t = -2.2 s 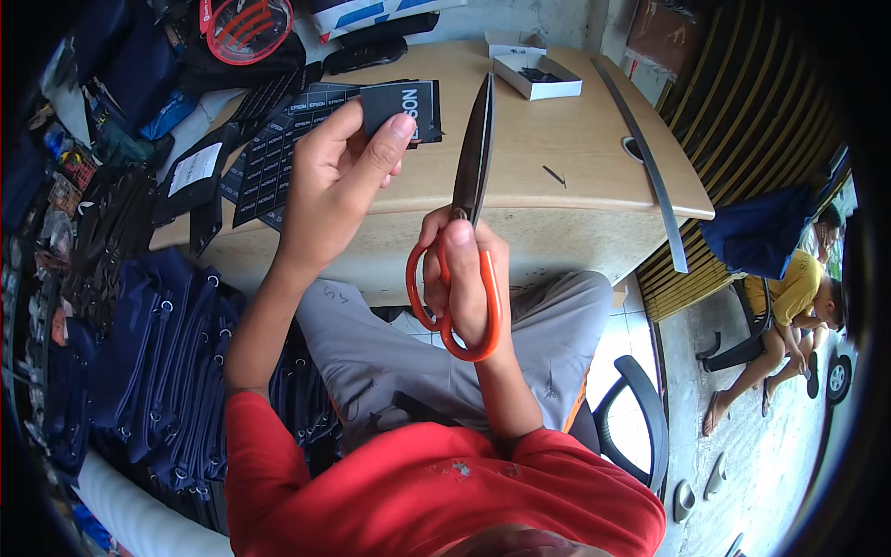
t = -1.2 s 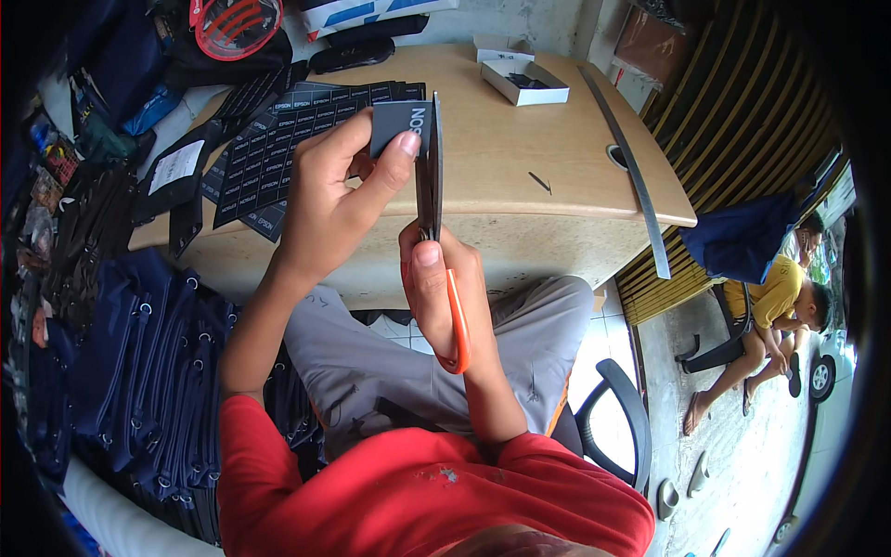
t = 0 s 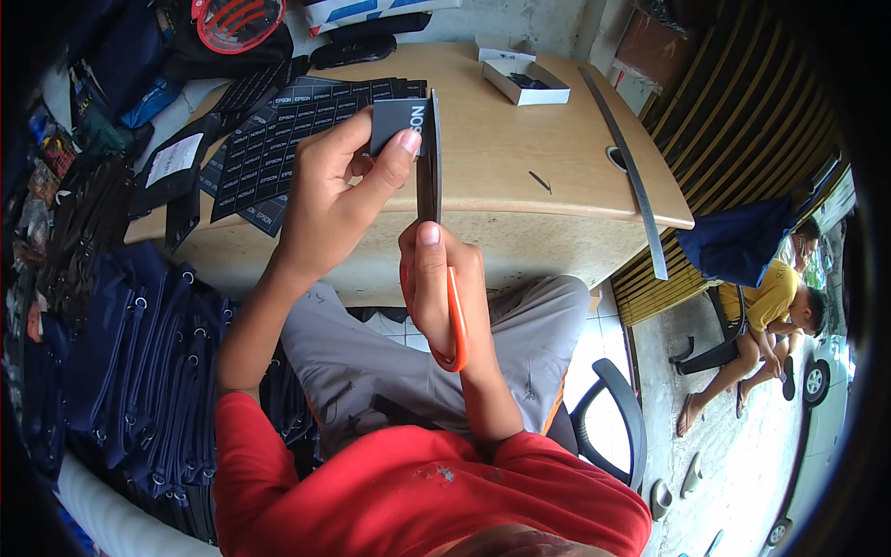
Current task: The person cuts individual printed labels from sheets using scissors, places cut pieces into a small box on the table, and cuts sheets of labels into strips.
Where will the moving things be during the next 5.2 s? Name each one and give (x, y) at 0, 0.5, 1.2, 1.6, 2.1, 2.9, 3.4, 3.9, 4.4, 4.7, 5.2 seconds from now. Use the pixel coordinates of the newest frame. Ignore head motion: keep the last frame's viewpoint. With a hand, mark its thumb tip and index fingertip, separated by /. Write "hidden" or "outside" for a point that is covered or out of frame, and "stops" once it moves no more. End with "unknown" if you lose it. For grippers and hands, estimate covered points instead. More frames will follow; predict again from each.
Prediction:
orange-handled scissors: (432, 237) (430, 237) (516, 228) (518, 233) (504, 222) (466, 228) (458, 230) (570, 217) (626, 237) (606, 228) (581, 223)
single black Epson label: (398, 124) (394, 123) (399, 142) (430, 169) (450, 164) (450, 142) (442, 144) (511, 57) hidden hidden hidden
black Epson label strip: hidden hidden hidden (409, 127) (409, 127) (409, 127) (409, 127) (409, 127) (409, 127) (413, 127) (475, 118)
left hand: (414, 143)/(414, 145) (408, 140)/(411, 146) (403, 153)/(415, 176) (420, 157)/(412, 202) (454, 170)/(434, 193) (461, 159)/(452, 165) (452, 163)/(445, 164) (514, 68)/(500, 64) (476, 73)/(471, 69) (398, 142)/(407, 125) (455, 133)/(462, 130)
right hand: (429, 222)/(407, 265) (421, 224)/(410, 271) (568, 220)/(483, 188) (480, 210)/(477, 200) (512, 203)/(468, 218) (462, 218)/(434, 225) (453, 220)/(430, 233) (586, 208)/(538, 216) (648, 226)/(610, 222) (620, 211)/(584, 214) (564, 204)/(548, 208)

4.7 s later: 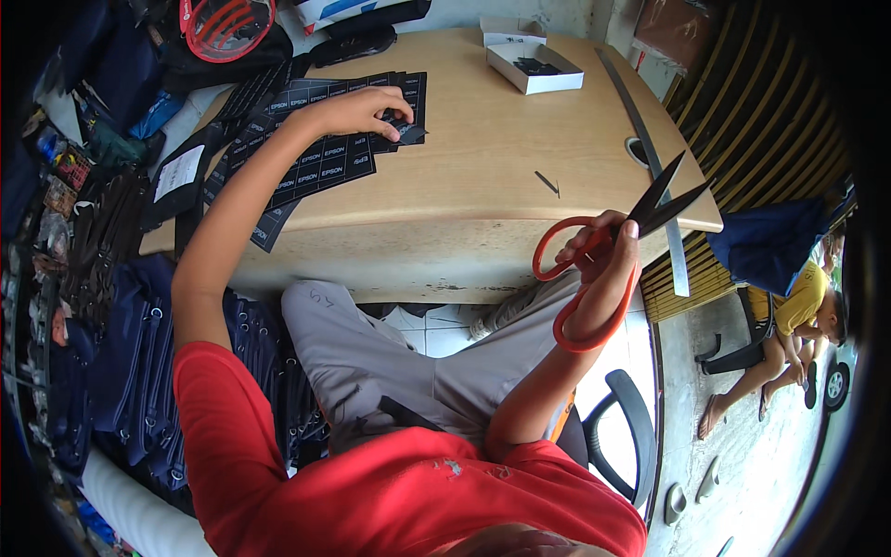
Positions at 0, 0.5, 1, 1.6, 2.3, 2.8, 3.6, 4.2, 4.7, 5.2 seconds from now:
orange-handled scissors: (618, 240) (585, 239) (545, 248) (535, 250) (529, 254) (469, 263) (412, 264) stops
black Epson label strip: (404, 130) (447, 126) (424, 224) (419, 259) (420, 284) (315, 269) (280, 285) (277, 294) (275, 300) (261, 310)
left hand: (396, 142)/(406, 123) (443, 137)/(454, 130) (440, 224)/(415, 248) (393, 201)/(419, 175) (424, 329)/(423, 218) (375, 218)/(385, 228) (373, 220)/(367, 212) (378, 222)/(372, 213) (382, 228)/(373, 214) (375, 228)/(357, 214)
right hand: (634, 222)/(594, 223) (564, 217)/(548, 220) (474, 241)/(513, 188) (455, 246)/(507, 190) (457, 262)/(500, 192) (422, 264)/(434, 235) (383, 273)/(397, 268) (390, 268)/(395, 277) (396, 266)/(397, 283) (403, 262)/(395, 292)

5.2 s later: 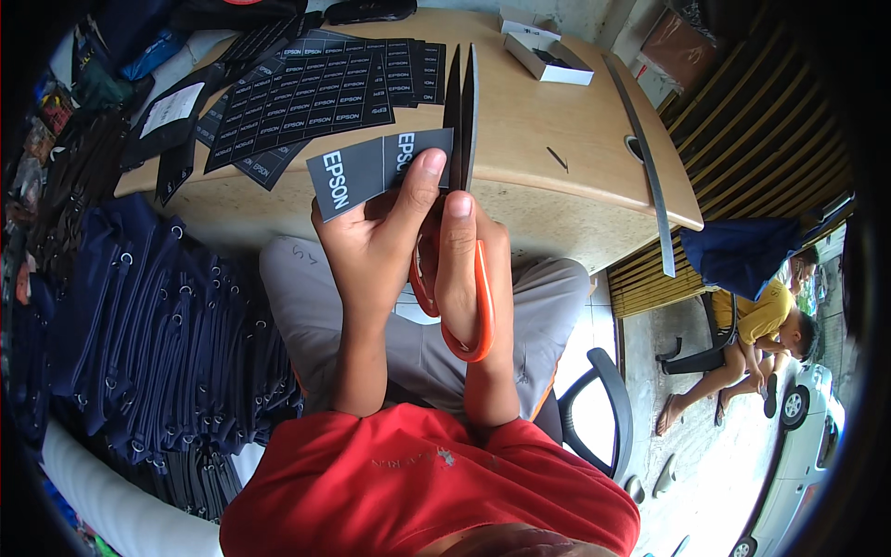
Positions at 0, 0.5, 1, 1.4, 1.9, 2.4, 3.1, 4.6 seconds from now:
orange-handled scissors: (458, 198) (534, 203) (528, 203) (538, 196) (447, 210) (390, 219) (381, 224) (383, 220)
black Epson label strip: (380, 168) (420, 201) (448, 213) (456, 189) (379, 132) (370, 148) (357, 144) (366, 151)
left hand: (433, 155)/(413, 140) (467, 238)/(460, 223) (460, 234)/(468, 214) (434, 196)/(437, 195) (365, 142)/(381, 153) (346, 149)/(361, 168) (334, 155)/(351, 172) (345, 161)/(352, 182)
right hand: (454, 193)/(426, 230) (505, 189)/(497, 184) (458, 216)/(491, 172) (476, 203)/(497, 165) (405, 217)/(429, 210) (352, 227)/(379, 234) (339, 240)/(374, 237) (351, 225)/(374, 251)

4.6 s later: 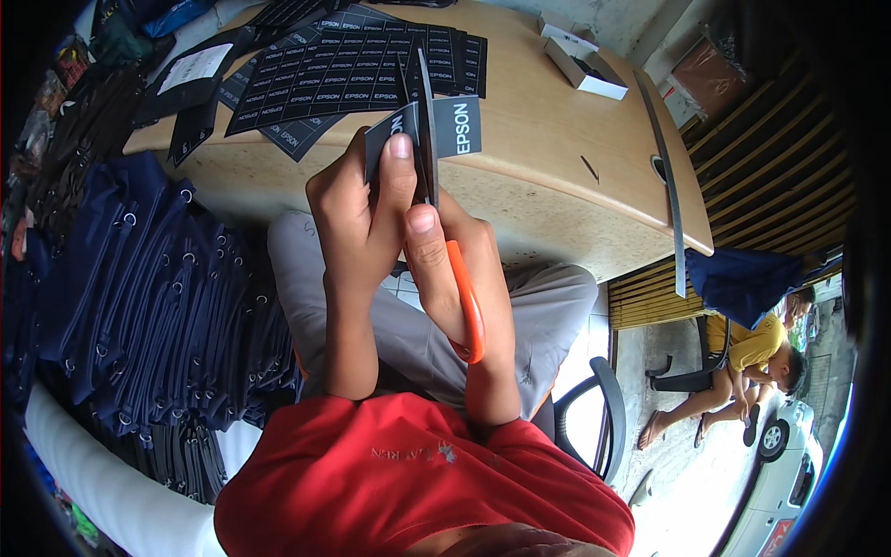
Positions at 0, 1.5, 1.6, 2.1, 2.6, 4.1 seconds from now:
orange-handled scissors: (430, 206) (434, 195) (437, 186) (453, 164) (457, 153) (538, 189)
black Epson label strip: (422, 132) (419, 122) (425, 118) (448, 108) (453, 106) hidden
left hand: (401, 139)/(401, 162) (405, 132)/(411, 149) (413, 125)/(419, 146) (435, 108)/(437, 136) (445, 106)/(440, 132) (467, 194)/(474, 191)
right hand: (400, 206)/(412, 237) (409, 191)/(412, 230) (419, 178)/(417, 222) (446, 139)/(429, 189) (459, 130)/(444, 186) (476, 190)/(500, 155)

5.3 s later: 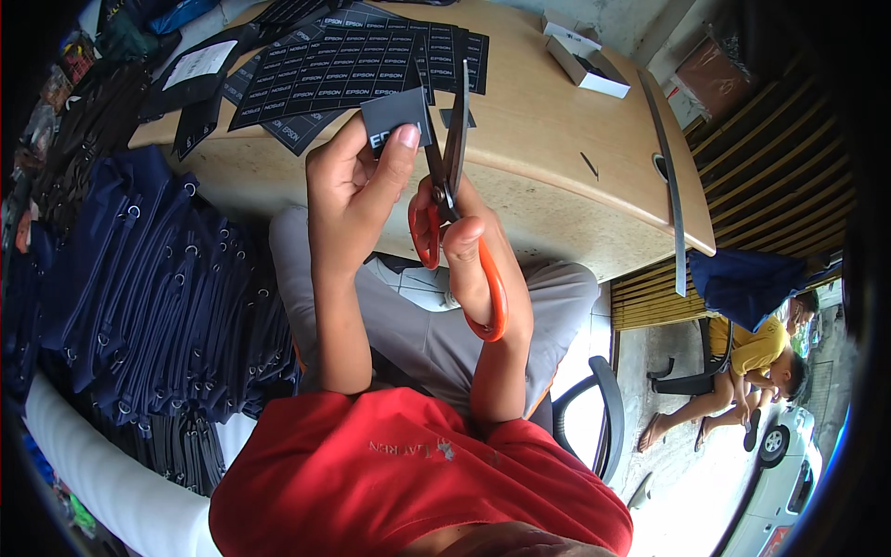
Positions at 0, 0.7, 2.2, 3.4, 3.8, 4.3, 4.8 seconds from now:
orange-handled scissors: (445, 209) (441, 202) (437, 200) (429, 210) (428, 206) (424, 203) (419, 202)
single black Epson label: (395, 120) (401, 125) (398, 126) (394, 129) (389, 129) (380, 128) (368, 127)
left hand: (411, 131)/(415, 128) (418, 137)/(420, 132) (413, 137)/(416, 137) (406, 141)/(414, 139) (404, 142)/(409, 142) (396, 139)/(398, 148) (388, 139)/(390, 144)
right hand: (465, 217)/(431, 213) (444, 196)/(421, 217) (428, 193)/(418, 217) (432, 222)/(411, 219) (430, 199)/(405, 218) (420, 199)/(409, 232) (408, 200)/(409, 238)

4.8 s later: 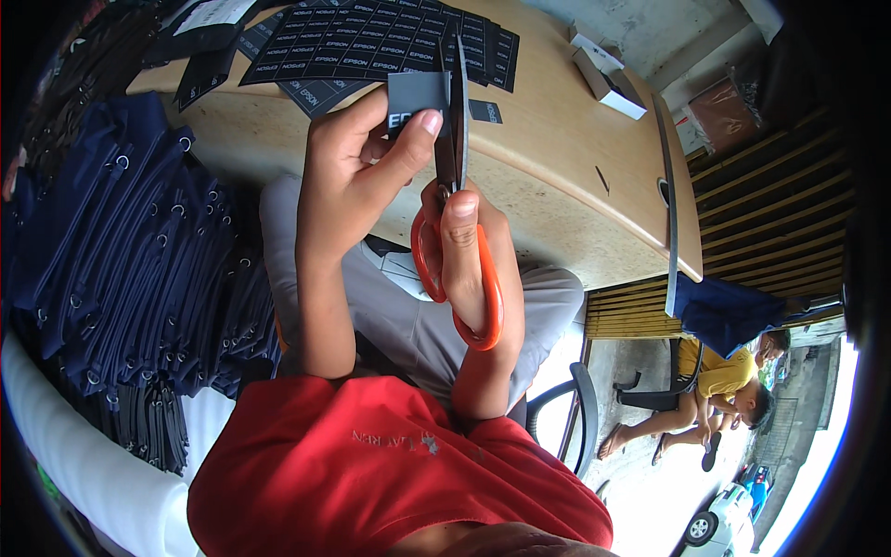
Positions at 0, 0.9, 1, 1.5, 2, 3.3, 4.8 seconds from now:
orange-handled scissors: (454, 189) (476, 191) (466, 194) (438, 197) (641, 233) (652, 273) (575, 235)
single black Epson label: (416, 102) (408, 99) (409, 98) (410, 92) (578, 63) hidden hidden
single black Epson label: (484, 111) (484, 111) (484, 111) (484, 111) (484, 111) (490, 155) (532, 181)
left hand: (438, 118)/(434, 125) (428, 116)/(426, 118) (428, 115)/(427, 117) (431, 112)/(429, 115) (578, 72)/(557, 69) (466, 158)/(487, 156) (542, 187)/(531, 185)
right hand: (451, 186)/(431, 224) (540, 212)/(451, 203) (519, 210)/(441, 198) (427, 209)/(417, 196) (643, 220)/(613, 216) (652, 249)/(629, 254) (530, 214)/(533, 202)

